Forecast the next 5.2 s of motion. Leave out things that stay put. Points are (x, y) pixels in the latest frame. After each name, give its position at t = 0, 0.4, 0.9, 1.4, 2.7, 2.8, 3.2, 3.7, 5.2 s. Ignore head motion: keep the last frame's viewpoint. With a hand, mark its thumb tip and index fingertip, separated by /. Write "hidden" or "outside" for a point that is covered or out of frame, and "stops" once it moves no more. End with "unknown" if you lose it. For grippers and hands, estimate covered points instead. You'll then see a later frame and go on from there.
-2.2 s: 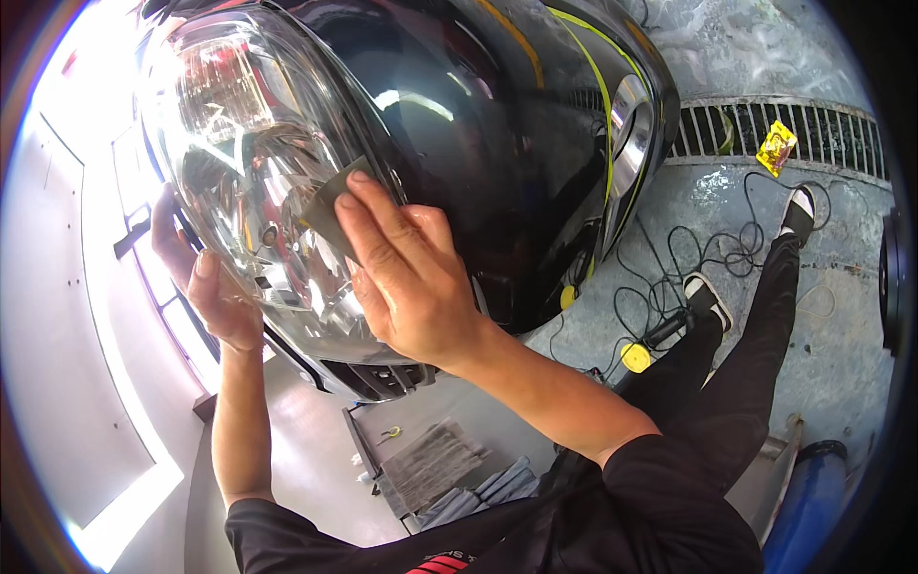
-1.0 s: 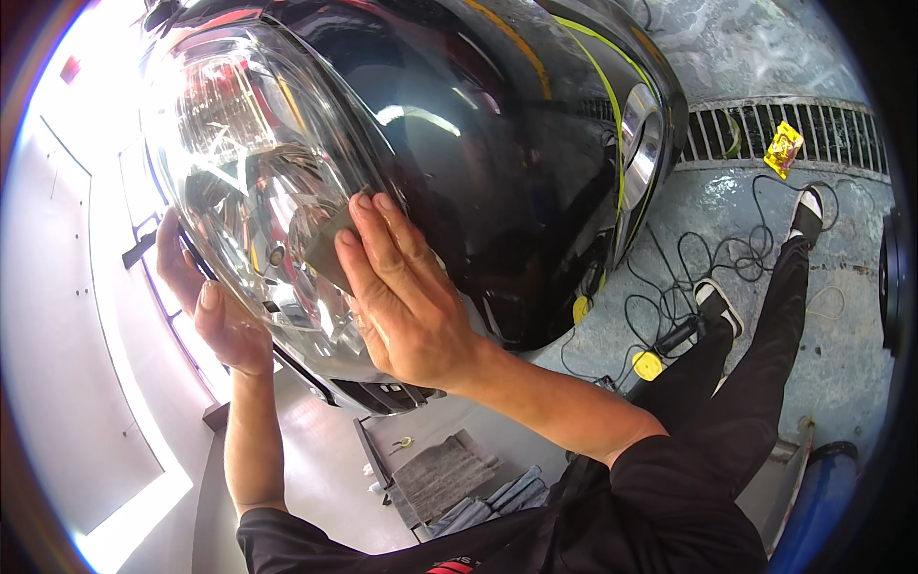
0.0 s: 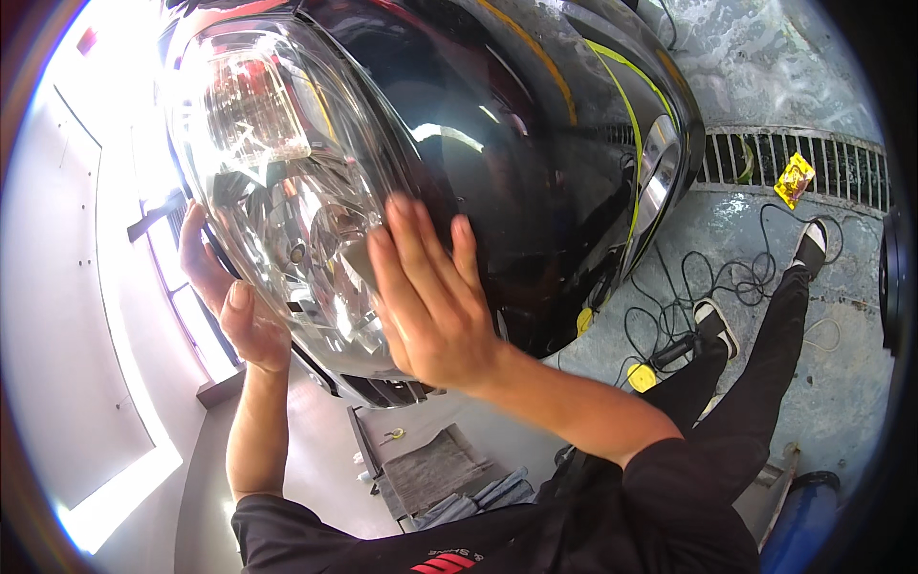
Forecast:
dark grey sanding pad: (376, 258) (357, 214) (377, 249) (386, 262) (388, 274) (354, 206) (357, 208) (374, 249) (332, 187)
right hand: (379, 298)/(380, 229) (368, 276)/(366, 203) (375, 293)/(380, 223) (376, 306)/(385, 232) (388, 313)/(391, 248) (353, 252)/(363, 179) (355, 254)/(367, 181) (381, 287)/(378, 218) (349, 245)/(345, 173)

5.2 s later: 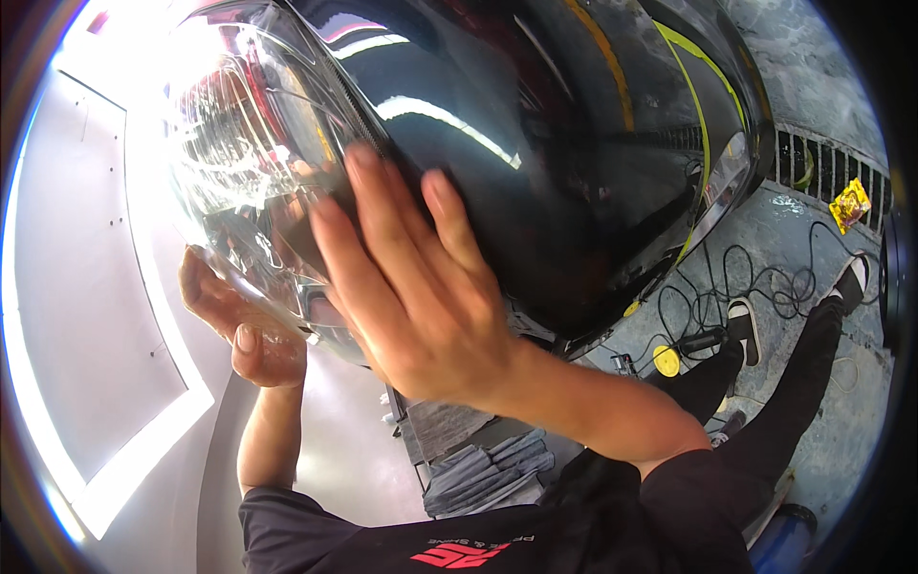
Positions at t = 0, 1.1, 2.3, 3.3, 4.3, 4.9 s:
dark grey sanding pad: (330, 224) (471, 361) (331, 208) (316, 203) (365, 255) (363, 259)
left hand: (239, 322)/(190, 242) (415, 285)/(403, 202) (231, 277)/(205, 255) (218, 292)/(180, 219) (221, 281)/(180, 209) (222, 281)/(184, 207)
right hand: (354, 287)/(344, 207) (479, 403)/(466, 346) (340, 277)/(336, 195) (331, 273)/(329, 204) (371, 280)/(364, 221) (371, 290)/(363, 228)

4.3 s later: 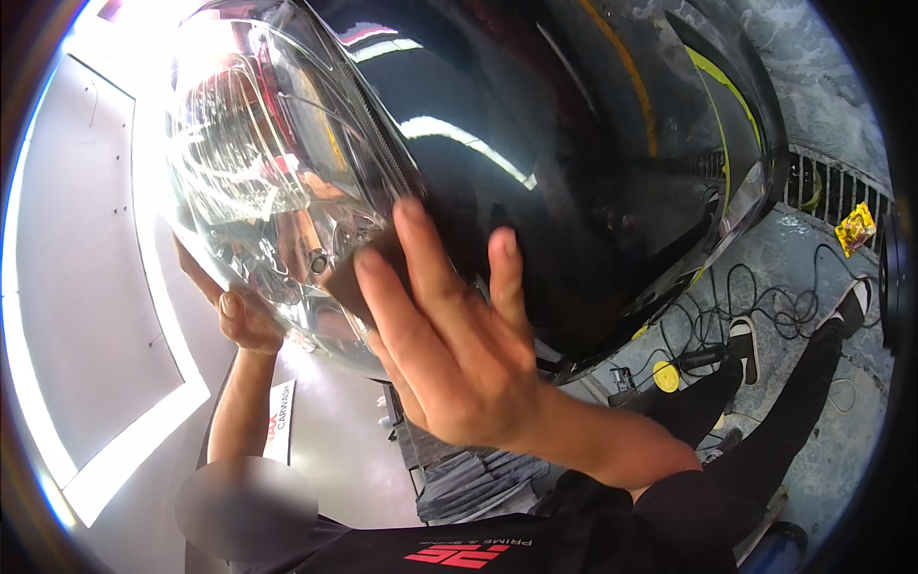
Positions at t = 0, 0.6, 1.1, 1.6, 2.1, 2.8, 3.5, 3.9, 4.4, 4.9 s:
dark grey sanding pad: (376, 276) (374, 280) (331, 204) (370, 281) (369, 264) (372, 283) (352, 227) (363, 241) (353, 242) (482, 319)
left hand: (224, 289)/(184, 210) (225, 288)/(188, 208) (231, 288)/(193, 211) (225, 280)/(189, 205) (245, 281)/(199, 221) unknown
right hand: (381, 302)/(377, 241) (381, 311)/(375, 247) (365, 281)/(353, 208) (390, 325)/(377, 258) (376, 316)/(362, 243) (380, 321)/(368, 262) (367, 285)/(352, 211) (375, 290)/(358, 224) (366, 302)/(350, 226) (473, 310)/(517, 161)

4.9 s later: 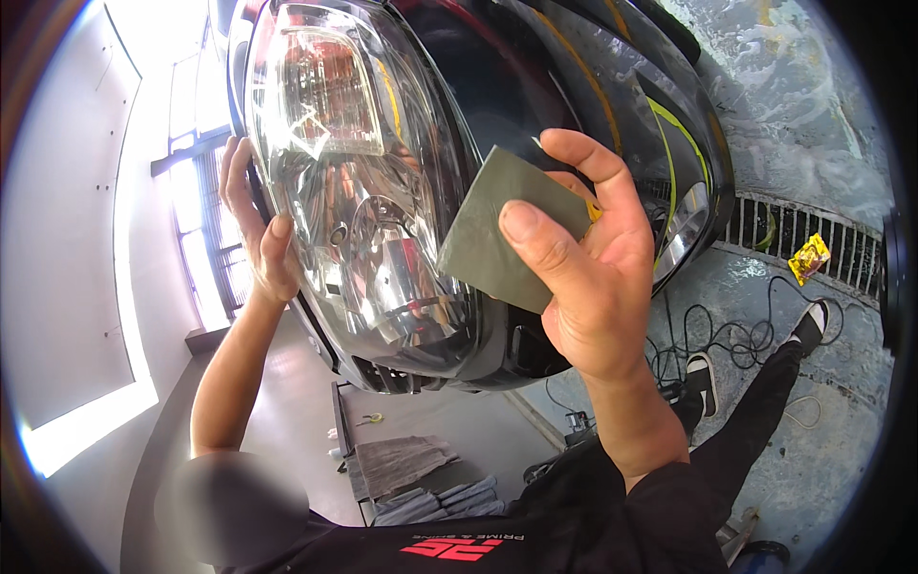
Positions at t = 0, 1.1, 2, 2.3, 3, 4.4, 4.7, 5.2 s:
dark grey sanding pad: (514, 230) (430, 289) (421, 274) (411, 270) (402, 260) (420, 281) (421, 306) (418, 304)
left hand: (278, 213)/(243, 143) (270, 224)/(241, 151) (233, 226)/(226, 175) (223, 235)/(235, 193) (230, 230)/(227, 188) (258, 241)/(246, 228) (254, 246)/(245, 234) (252, 236)/(246, 229)
right hand: (517, 208)/(541, 139) (426, 316)/(417, 286) (399, 327)/(434, 253) (395, 331)/(435, 255) (386, 337)/(429, 234) (391, 358)/(438, 261) (400, 375)/(436, 290) (381, 367)/(434, 280)

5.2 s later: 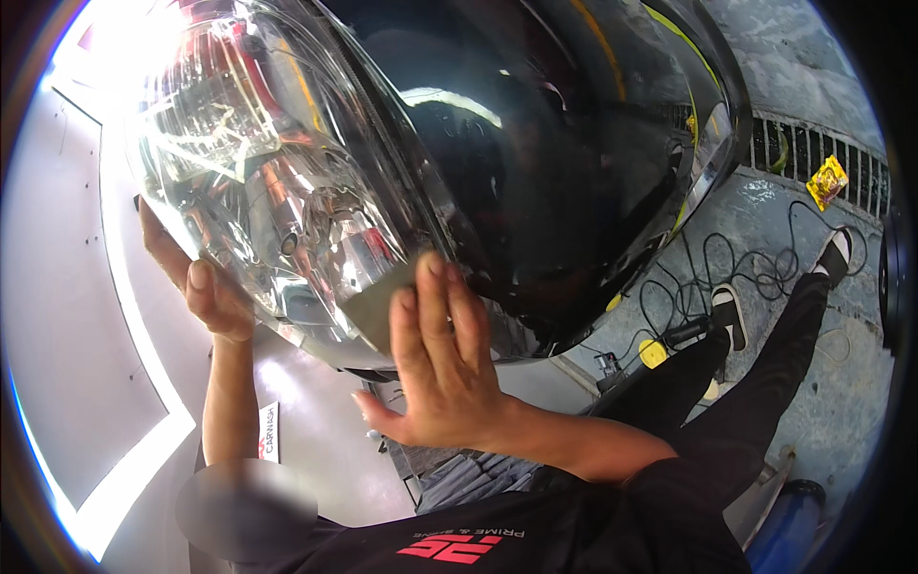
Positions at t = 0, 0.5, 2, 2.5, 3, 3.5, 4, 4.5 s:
dark grey sanding pad: (393, 306) (383, 295) (390, 299) (385, 292) (356, 242) (368, 287) (383, 295) (358, 250)
left hand: (210, 263)/(204, 256) (203, 255)/(201, 254) (202, 276)/(214, 267) (199, 275)/(211, 266) (194, 265)/(209, 264) (203, 261)/(209, 263) (200, 265)/(209, 264) (191, 282)/(213, 256)
right hand: (371, 381)/(401, 278) (375, 399)/(394, 276) (380, 402)/(404, 269) (376, 397)/(402, 262) (355, 381)/(380, 226) (364, 399)/(394, 258) (375, 400)/(399, 265) (363, 386)/(386, 236)

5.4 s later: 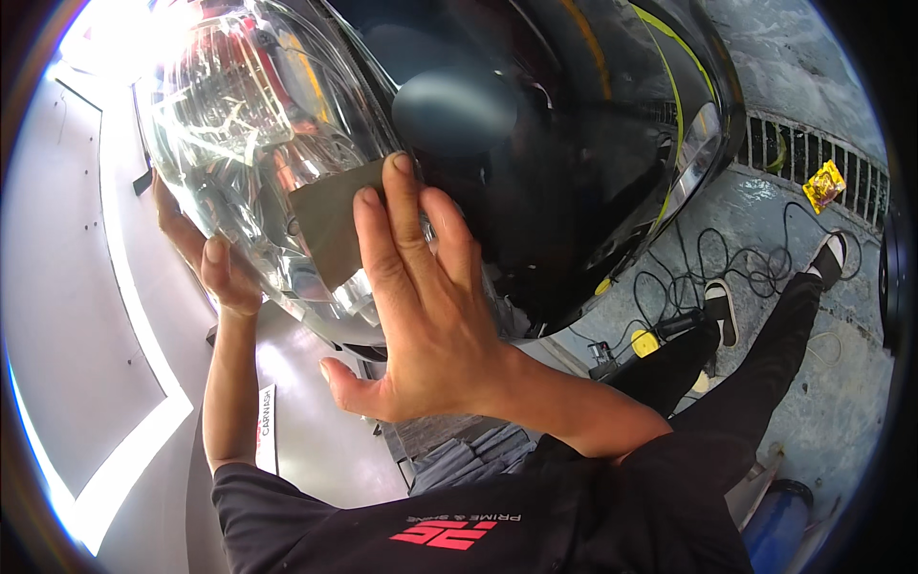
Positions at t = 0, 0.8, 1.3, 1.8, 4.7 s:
dark grey sanding pad: (350, 222) (361, 256) (351, 237) (325, 193) (348, 226)
left hand: (219, 248)/(221, 246) (232, 259)/(210, 248) (235, 255)/(188, 214) (213, 247)/(171, 171) (212, 250)/(166, 174)
right hand: (355, 358)/(379, 210) (366, 373)/(382, 235) (352, 362)/(375, 207) (321, 328)/(345, 155) (330, 350)/(358, 177)

